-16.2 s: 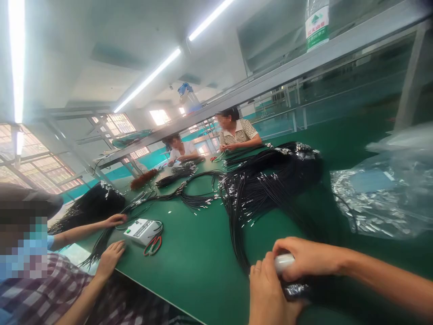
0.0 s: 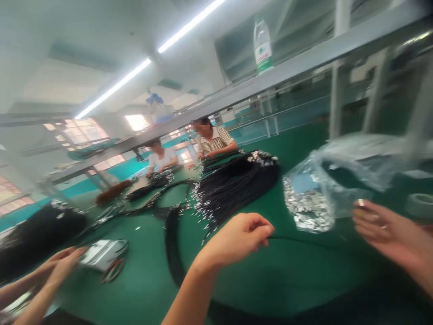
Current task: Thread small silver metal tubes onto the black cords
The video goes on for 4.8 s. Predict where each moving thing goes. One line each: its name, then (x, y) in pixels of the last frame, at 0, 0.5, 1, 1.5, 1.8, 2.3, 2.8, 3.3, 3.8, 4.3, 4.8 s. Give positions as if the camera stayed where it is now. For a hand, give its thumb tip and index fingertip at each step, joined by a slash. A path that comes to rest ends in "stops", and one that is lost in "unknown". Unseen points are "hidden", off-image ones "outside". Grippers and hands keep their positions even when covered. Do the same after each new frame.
handful of small silver tubes: hidden (382, 217) (383, 217) (371, 217) (365, 220) (356, 224) (347, 227) (368, 220) (374, 218) (371, 220) hidden
black cord with metal tips: (284, 237) (303, 183) (313, 207) (314, 211) (314, 214) (297, 211) (285, 207) (295, 214) (299, 213) (300, 216) (297, 218)
left hand: (274, 229)/(276, 236) (278, 199)/(284, 210) (294, 225)/(298, 240) (302, 231)/(304, 246) (308, 237)/(311, 251) (298, 230)/(305, 232) (284, 220)/(287, 233) (292, 228)/(293, 243) (293, 230)/(295, 246) (294, 233)/(297, 250) (293, 233)/(293, 249)

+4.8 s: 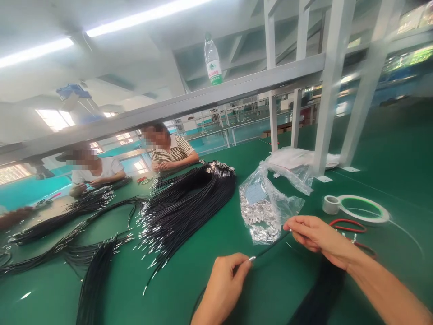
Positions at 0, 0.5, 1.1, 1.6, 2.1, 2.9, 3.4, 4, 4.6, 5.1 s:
handful of small silver tubes: hidden hidden (285, 250) (301, 247) (312, 237) (325, 225) (317, 227) (299, 236) (302, 235) (304, 233)
black cord with metal tips: (248, 260) (248, 257) (241, 234) (187, 233) (180, 251) stops
black cord with metal tips: hidden hidden hidden hidden hidden (255, 245) (255, 246) (260, 250) (245, 240) (249, 245)
left hand: (250, 259)/(250, 279) (250, 256)/(254, 272) (243, 232)/(247, 236) (221, 234)/(219, 231) (293, 319)/(281, 310) (248, 247)/(255, 251) (249, 248)/(255, 260) (255, 251)/(262, 268) (241, 243)/(248, 257) (246, 246)/(252, 261)
right hand: (285, 219)/(285, 230) (279, 220)/(278, 231) (269, 229)/(264, 237) (286, 236)/(284, 226) (294, 225)/(290, 215) (307, 208)/(303, 200) (298, 212)/(295, 205) (283, 217)/(278, 212) (287, 224)/(282, 214) (288, 217)/(282, 215)

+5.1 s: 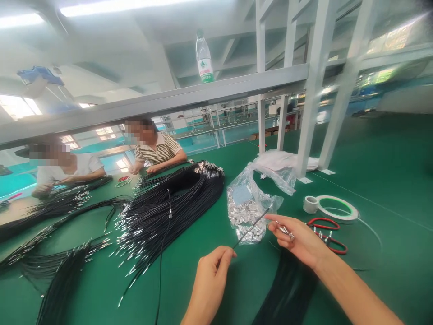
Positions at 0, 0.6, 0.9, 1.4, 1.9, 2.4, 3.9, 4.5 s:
handful of small silver tubes: (288, 233) (292, 228) (298, 227) (297, 226) (294, 225) hidden (306, 226) (308, 230)
black cord with metal tips: (235, 246) (244, 246) (244, 248) (240, 250) (238, 250) (242, 252) (182, 270) (182, 270)
black cord with metal tips: hidden hidden hidden hidden hidden hidden (274, 287) (253, 198)
left hand: (232, 248)/(238, 263) (237, 249)/(239, 265) (237, 250)/(241, 267) (236, 251)/(240, 269) (235, 252)/(239, 269) (236, 253)/(240, 272) (269, 297)/(272, 299) (251, 193)/(256, 204)
right hand: (273, 218)/(268, 216) (278, 210)/(278, 218) (284, 208)/(280, 211) (284, 207)/(280, 211) (283, 207)/(280, 210) (275, 211)/(275, 218) (293, 214)/(294, 206) (289, 212)/(284, 204)

